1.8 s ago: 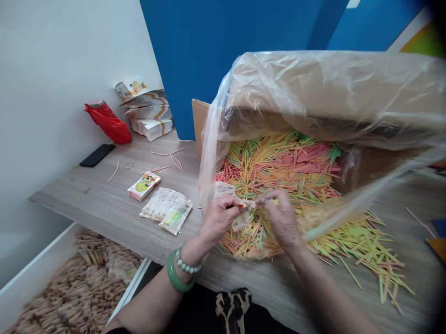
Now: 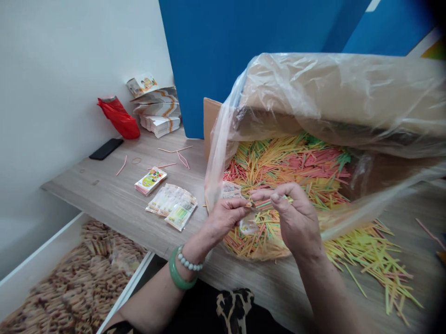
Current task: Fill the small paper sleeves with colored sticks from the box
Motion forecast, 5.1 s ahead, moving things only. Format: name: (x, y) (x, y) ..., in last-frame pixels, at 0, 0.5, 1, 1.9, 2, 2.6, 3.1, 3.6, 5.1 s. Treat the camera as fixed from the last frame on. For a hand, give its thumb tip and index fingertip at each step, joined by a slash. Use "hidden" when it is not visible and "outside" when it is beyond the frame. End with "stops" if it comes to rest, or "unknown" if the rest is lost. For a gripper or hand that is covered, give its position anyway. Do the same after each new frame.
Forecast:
small printed paper sleeve: (249, 223) (250, 220) (248, 211) (179, 200) (179, 202) (182, 210) stops
small printed paper sleeve: hidden hidden hidden (230, 207) (233, 204) (245, 209) (240, 205) (236, 202) (280, 201)
left hand: (255, 210)/(254, 214) (260, 208)/(257, 221) (251, 200)/(258, 203) (185, 195)/(180, 184) (193, 194)/(190, 186) (248, 206)/(247, 204) (244, 204)/(242, 201) (241, 201)/(238, 198) (278, 198)/(280, 191)
right hand: (271, 194)/(271, 199) (252, 195)/(252, 201) (256, 206)/(255, 211) (239, 205)/(243, 208) (244, 205)/(246, 207) (292, 193)/(285, 191) (292, 193)/(286, 190) (270, 189)/(266, 187) (259, 199)/(258, 197)

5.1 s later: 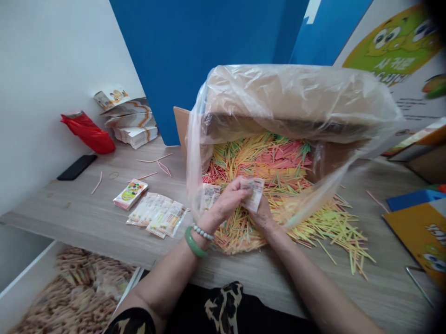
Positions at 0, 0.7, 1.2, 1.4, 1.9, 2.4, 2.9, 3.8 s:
small printed paper sleeve: (254, 194) (231, 194) (231, 207) (232, 208) (227, 207) (230, 214) (229, 220) (225, 215)
bunch of colored sticks: hidden (247, 195) (252, 189) (256, 190) (253, 190) (246, 189) (235, 196) (232, 196)
left hand: (252, 192)/(253, 185) (236, 191)/(234, 187) (238, 199)/(233, 203) (238, 201)/(234, 209) (234, 200)/(225, 211) (241, 204)/(225, 214) (244, 207)/(231, 217) (234, 198)/(238, 208)
right hand: (239, 195)/(238, 193) (242, 196)/(242, 195) (253, 184)/(251, 184) (259, 175)/(258, 176) (254, 173)/(254, 173) (253, 172)/(251, 172) (241, 180)/(239, 182) (235, 192)/(226, 186)

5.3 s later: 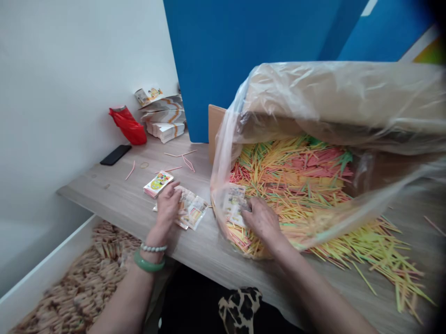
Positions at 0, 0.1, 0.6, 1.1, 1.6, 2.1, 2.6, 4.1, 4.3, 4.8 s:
small printed paper sleeve: (236, 206) (239, 203) (249, 207) (246, 207) (238, 200) (240, 205) (274, 226) (261, 189) (278, 200) (252, 195)
bunch of colored sticks: hidden hidden hidden hidden (280, 181) (277, 184) (284, 190) (280, 196) (279, 196) (276, 197)
left hand: (182, 189)/(182, 182) (181, 190)/(178, 180) (250, 208)/(242, 214) (247, 209)/(247, 206) (240, 202)/(240, 197) (242, 203)/(241, 197) (268, 227)/(268, 225) (262, 194)/(262, 193) (275, 203)/(269, 205) (257, 193)/(255, 187)
right hand: (248, 211)/(248, 210) (253, 210)/(253, 208) (265, 209)/(259, 201) (276, 192)/(271, 190) (283, 187)/(280, 186) (274, 188)/(279, 194) (276, 191)/(277, 192) (265, 196)/(264, 193) (261, 200)/(259, 199) (272, 195)/(275, 193)

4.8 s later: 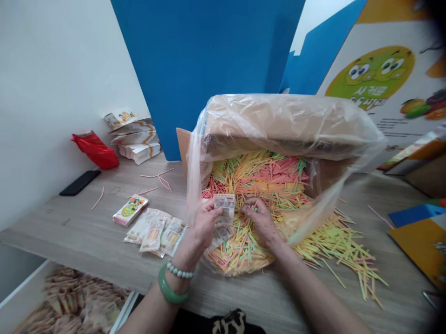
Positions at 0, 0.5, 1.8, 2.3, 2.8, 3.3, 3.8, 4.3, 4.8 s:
small printed paper sleeve: (224, 210) (227, 215) (232, 221) (230, 222) (240, 225) (237, 221) (233, 213) (209, 211) (160, 232)
small printed paper sleeve: hidden hidden hidden hidden hidden hidden hidden (212, 237) (199, 228)
bunch of colored sticks: (248, 208) (247, 205) (259, 203) (258, 200) (247, 204) (239, 210) hidden hidden hidden
left hand: (227, 208)/(226, 202) (233, 209)/(229, 210) (236, 213)/(231, 223) (234, 214)/(226, 225) (245, 223)/(237, 229) (246, 216)/(241, 226) (234, 207)/(239, 215) (210, 206)/(212, 209) (161, 223)/(165, 220)
right hand: (244, 207)/(247, 204) (246, 205)/(246, 203) (256, 199)/(257, 201) (258, 190)/(259, 193) (248, 193)/(250, 196) (238, 200)/(239, 208) (239, 212)/(236, 207) (227, 218)/(227, 218) (200, 256)/(197, 237)

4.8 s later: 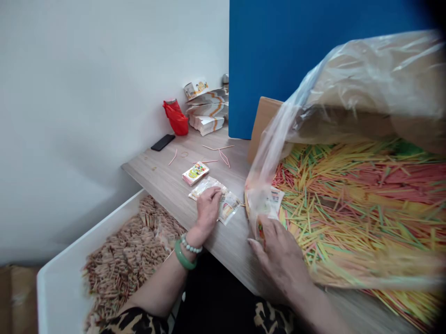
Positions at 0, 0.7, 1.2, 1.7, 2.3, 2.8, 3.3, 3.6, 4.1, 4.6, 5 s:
small printed paper sleeve: (265, 212) (308, 243) (286, 208) (281, 203) (352, 216) (330, 209) (341, 210) (319, 198) (307, 208) (320, 216) (326, 219)
bunch of colored sticks: hidden hidden hidden (315, 191) hidden hidden hidden (329, 208) (331, 212) (370, 209) (393, 205)
left hand: (222, 192)/(225, 191) (323, 245)/(315, 244) (291, 204)/(283, 201) (285, 198)/(283, 194) (343, 220)/(342, 229) unknown
right hand: (256, 237)/(255, 218) (322, 230)/(317, 230) (306, 201)/(292, 194) (320, 196)/(313, 192) (314, 204)/(314, 209) (304, 206)/(305, 208) (312, 206)/(312, 202) (324, 205)/(321, 206) (326, 209)/(323, 208) (369, 201)/(367, 200) (392, 186)/(390, 192)

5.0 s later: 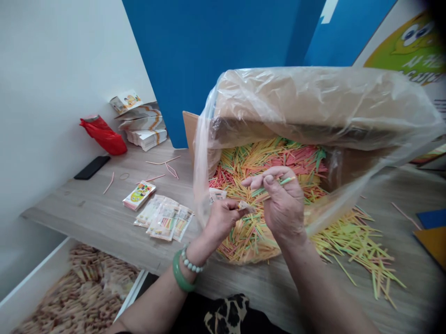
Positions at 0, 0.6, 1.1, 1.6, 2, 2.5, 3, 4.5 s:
small printed paper sleeve: (243, 210) (241, 210) (241, 213) (241, 212) (245, 213) (237, 209) (232, 212) (161, 217)
bunch of colored sticks: (268, 189) (261, 201) (254, 199) (252, 195) hidden hidden hidden hidden
left hand: (256, 206)/(236, 219) (252, 209)/(247, 219) (251, 212)/(247, 220) (252, 202)/(255, 208) (253, 200)/(255, 205) (245, 197)/(246, 202) (243, 202)/(248, 205) (220, 213)/(226, 211)
right hand: (265, 176)/(265, 180) (259, 191)/(259, 192) (248, 190)/(251, 195) (264, 180)/(247, 180) (252, 185)/(238, 184) (250, 194)/(241, 185) (241, 208)/(242, 210) (230, 204)/(226, 211)

